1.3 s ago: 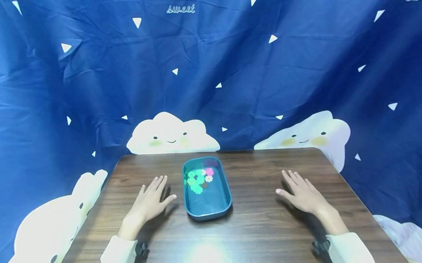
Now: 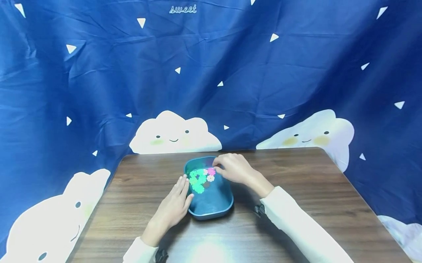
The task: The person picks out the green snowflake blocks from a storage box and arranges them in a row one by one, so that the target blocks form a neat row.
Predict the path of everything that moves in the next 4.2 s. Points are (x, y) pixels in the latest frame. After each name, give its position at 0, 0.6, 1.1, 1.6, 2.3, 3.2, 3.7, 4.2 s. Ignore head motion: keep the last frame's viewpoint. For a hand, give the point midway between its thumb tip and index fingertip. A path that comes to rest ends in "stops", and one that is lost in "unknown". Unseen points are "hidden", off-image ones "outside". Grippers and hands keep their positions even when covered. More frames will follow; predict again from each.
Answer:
green snowflake block: (194, 181) (194, 181) (194, 181) (193, 180) (191, 180) (194, 172) (206, 162) (221, 156)
right hand: (219, 167) (202, 170) (199, 174) (194, 179) (194, 176) (199, 172) (208, 164) (223, 157)

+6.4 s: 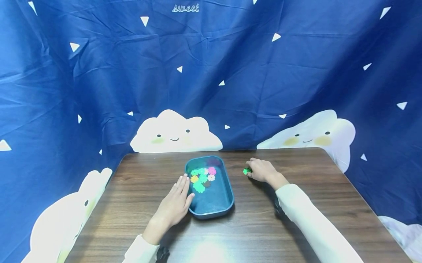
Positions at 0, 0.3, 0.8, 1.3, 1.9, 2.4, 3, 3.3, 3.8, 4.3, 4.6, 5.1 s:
right hand: (252, 171) (252, 171) (251, 168) (237, 165) (215, 164) (204, 163) (198, 168) (199, 172) (201, 173) (200, 172) (200, 173) (204, 169)

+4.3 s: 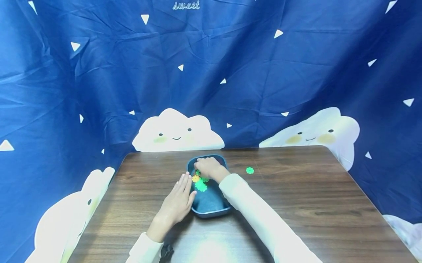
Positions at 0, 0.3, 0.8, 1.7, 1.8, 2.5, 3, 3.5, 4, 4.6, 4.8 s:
green snowflake block: (198, 173) (198, 173) (202, 168) (237, 159) (242, 159) (259, 165) (261, 169) stops
right hand: (202, 171) (202, 172) (206, 168) (241, 160) (247, 160) (264, 166) (266, 169) (266, 171) (264, 169) (245, 166) (234, 166)

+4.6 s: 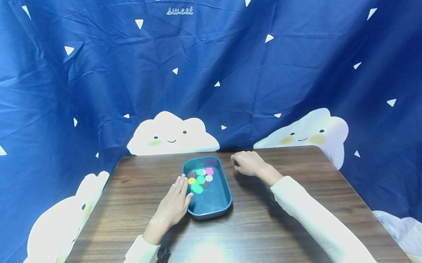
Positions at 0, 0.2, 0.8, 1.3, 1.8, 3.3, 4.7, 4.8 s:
green snowflake block: (200, 172) (200, 172) (200, 172) (200, 172) (200, 172) (199, 174) (226, 158) (231, 157)
right hand: (240, 166) (230, 166) (209, 166) (203, 165) (203, 169) (204, 173) (230, 159) (235, 158)

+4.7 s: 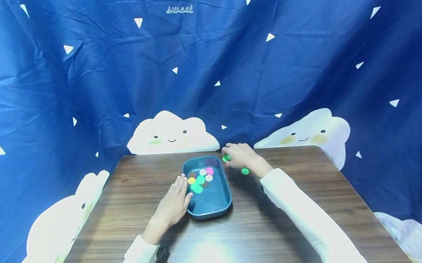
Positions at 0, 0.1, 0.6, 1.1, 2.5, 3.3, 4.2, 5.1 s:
green snowflake block: (226, 159) (231, 157) (250, 159) (259, 164) (266, 171) stops
right hand: (230, 159) (235, 158) (255, 160) (265, 166) (267, 168) (228, 167) (203, 176) (205, 179)

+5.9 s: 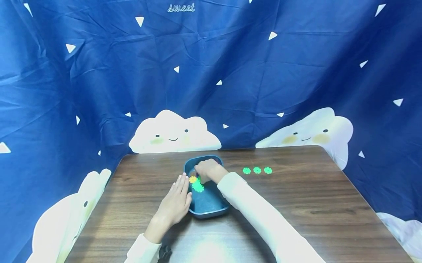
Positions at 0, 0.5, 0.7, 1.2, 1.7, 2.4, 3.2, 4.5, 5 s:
green snowflake block: (199, 179) (199, 178) (201, 175) (216, 165) (237, 162) (265, 163) (280, 168) hidden hidden
right hand: (205, 178) (205, 176) (206, 175) (220, 167) (241, 162) (269, 165) (284, 168) (276, 167) (245, 166)

